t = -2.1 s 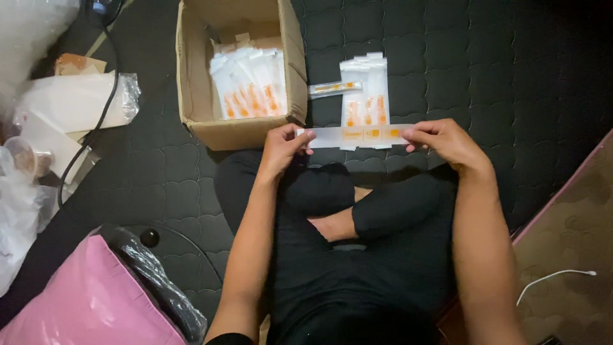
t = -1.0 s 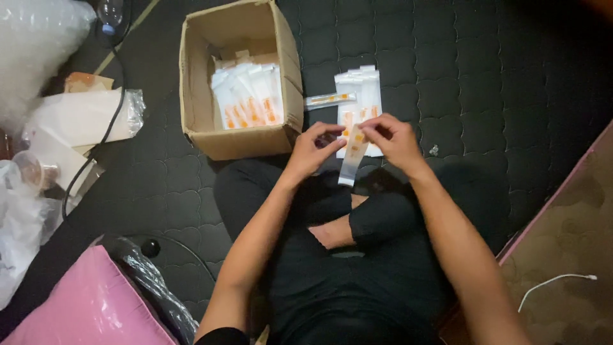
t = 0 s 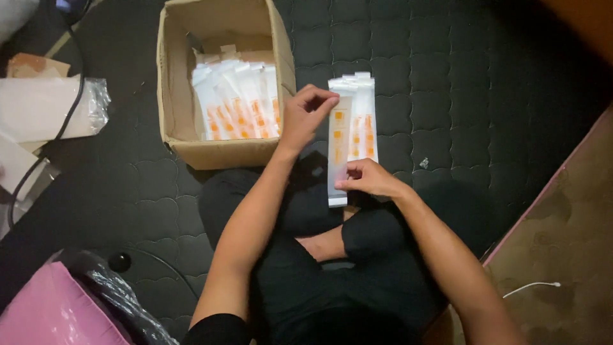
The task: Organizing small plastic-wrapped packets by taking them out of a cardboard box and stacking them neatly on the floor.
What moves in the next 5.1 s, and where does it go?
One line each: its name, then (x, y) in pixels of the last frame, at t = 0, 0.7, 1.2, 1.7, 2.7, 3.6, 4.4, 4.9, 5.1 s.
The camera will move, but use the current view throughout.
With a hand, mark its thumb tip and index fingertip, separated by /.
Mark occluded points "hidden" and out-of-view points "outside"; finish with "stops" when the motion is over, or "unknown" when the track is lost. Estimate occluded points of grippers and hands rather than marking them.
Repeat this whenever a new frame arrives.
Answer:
clear plastic packet with orange print: (339, 149) (341, 153) (344, 149) (358, 139) (359, 154) (351, 154) (359, 156) (355, 170) (343, 169)
left hand: (338, 100)/(336, 95) (343, 105)/(341, 101) (332, 108)/(331, 92) (307, 150)/(307, 148) (306, 158)/(308, 160) (298, 154)/(302, 156) (304, 158)/(307, 163) (340, 163)/(340, 159) (344, 158)/(340, 161)
right hand: (339, 188)/(339, 182) (340, 194)/(342, 189) (355, 187)/(357, 182) (394, 145)/(398, 137) (371, 151)/(373, 155) (387, 150)/(386, 154) (393, 148)/(393, 151) (355, 156)/(356, 158) (337, 163)/(336, 165)

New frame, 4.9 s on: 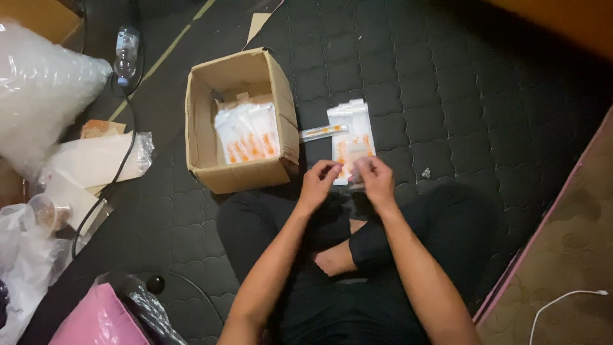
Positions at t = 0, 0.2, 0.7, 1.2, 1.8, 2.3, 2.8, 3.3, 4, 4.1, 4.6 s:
clear plastic packet with orange print: (354, 174) (343, 174) (334, 161) (331, 165) (330, 162) (326, 167) (329, 163) (334, 178) (321, 165) stops
left hand: (339, 169)/(340, 166) (341, 164)/(339, 166) (326, 114)/(323, 121) (323, 116)/(321, 122) (321, 117)/(319, 123) (324, 127)/(320, 132) (339, 172)/(338, 163) (332, 159)/(328, 154) (313, 120)/(313, 125) stops
right hand: (353, 162)/(354, 165) (338, 169)/(337, 172) (330, 181)/(328, 186) (333, 194)/(329, 202) (339, 194)/(329, 196) (327, 204)/(326, 208) (330, 155)/(326, 158) (335, 156)/(327, 159) (328, 191)/(320, 197) stops

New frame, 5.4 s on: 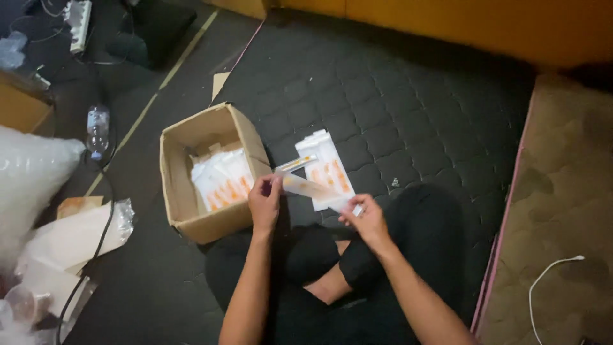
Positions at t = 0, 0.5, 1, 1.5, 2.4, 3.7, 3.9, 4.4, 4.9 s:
clear plastic packet with orange print: (316, 192) (329, 203) (330, 193) (329, 190) (341, 200) (306, 206) (310, 197) (299, 182) (309, 194)
left hand: (280, 179)/(280, 179) (297, 207)/(297, 206) (296, 209)/(295, 210) (289, 202)/(290, 201) (317, 234)/(314, 233) (291, 174)/(290, 175) (289, 170)/(288, 172) (295, 176)/(295, 178) (306, 183)/(304, 188)
right hand: (342, 212)/(350, 201) (321, 205)/(318, 204) (328, 194)/(333, 199) (352, 184)/(355, 188) (353, 177)/(352, 182) (316, 244)/(317, 244) (317, 263)/(314, 259) (313, 232)/(315, 221) (309, 189)/(311, 185)

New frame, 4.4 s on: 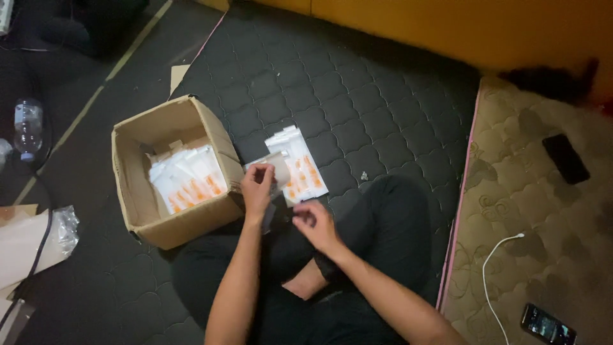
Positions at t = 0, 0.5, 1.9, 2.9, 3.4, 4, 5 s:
clear plastic packet with orange print: (276, 172) (287, 184) (287, 182) (302, 185) (306, 186) (298, 205) (288, 200)
left hand: (272, 167)/(272, 168) (283, 173)/(282, 178) (271, 180)/(266, 181) (269, 197)/(266, 202) (274, 205)/(270, 206) (287, 190)/(286, 193) (268, 163)/(269, 166)
right hand: (293, 222)/(294, 211) (287, 179)/(288, 175) (291, 234)/(286, 228) (327, 171)/(330, 179) (328, 170)/(330, 176) (290, 199)/(293, 199) (299, 223)/(303, 223)

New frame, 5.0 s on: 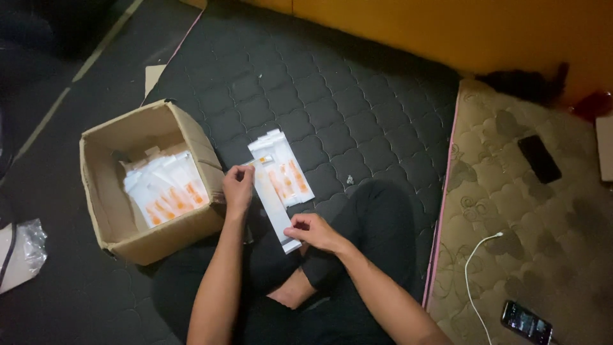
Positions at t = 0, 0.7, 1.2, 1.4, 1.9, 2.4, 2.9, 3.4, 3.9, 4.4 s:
clear plastic packet with orange print: (274, 207) (295, 206) (285, 205) (281, 204) (282, 206) (281, 205) (276, 201) (292, 219) (297, 228) (266, 221)
left hand: (252, 169)/(253, 172) (286, 209)/(283, 210) (275, 184)/(275, 189) (268, 179)/(269, 184) (264, 172)/(266, 177) (264, 171)/(264, 176) (267, 172)/(267, 178) (264, 189)/(266, 195) (258, 233)/(255, 229) (233, 227)/(235, 231)
right hand: (287, 230)/(291, 231) (292, 185)/(289, 199) (281, 197)/(287, 186) (280, 208)/(282, 204) (297, 238)/(293, 235) (295, 237)/(294, 239) (285, 225)/(282, 217) (280, 208)/(280, 200) (285, 241)/(288, 241) (253, 223)/(253, 220)

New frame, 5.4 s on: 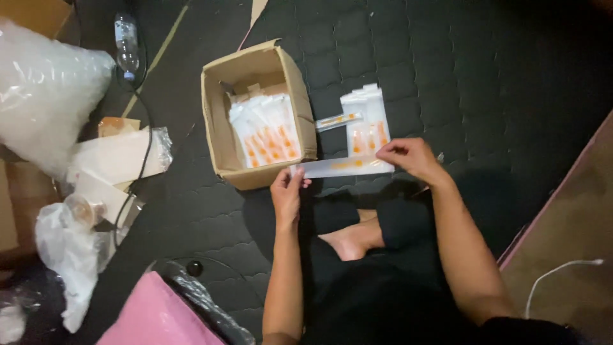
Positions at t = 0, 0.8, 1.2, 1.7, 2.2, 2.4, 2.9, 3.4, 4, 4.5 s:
clear plastic packet with orange print: (341, 167) (398, 151) (375, 139) (377, 131) (368, 133) stops
clear plastic packet with orange print: hidden hidden hidden hidden hidden hidden (286, 127) (293, 125) (276, 169) (325, 190)
left hand: (301, 170)/(302, 171) (345, 120)/(342, 103) (335, 112)/(336, 115) (340, 115)/(340, 113) (274, 109)/(270, 99) (240, 112)/(240, 108) (249, 118)/(250, 112) (244, 114)/(241, 111) (262, 166)/(264, 163) (293, 192)/(293, 193)
right hand: (380, 159)/(381, 154) (402, 144)/(398, 144) (380, 138)/(381, 136) (367, 137)/(377, 130) (337, 120)/(337, 104) (277, 123)/(267, 108) (275, 122)/(288, 98) (285, 114)/(288, 109) (269, 166)/(272, 165) (349, 192)/(349, 189)

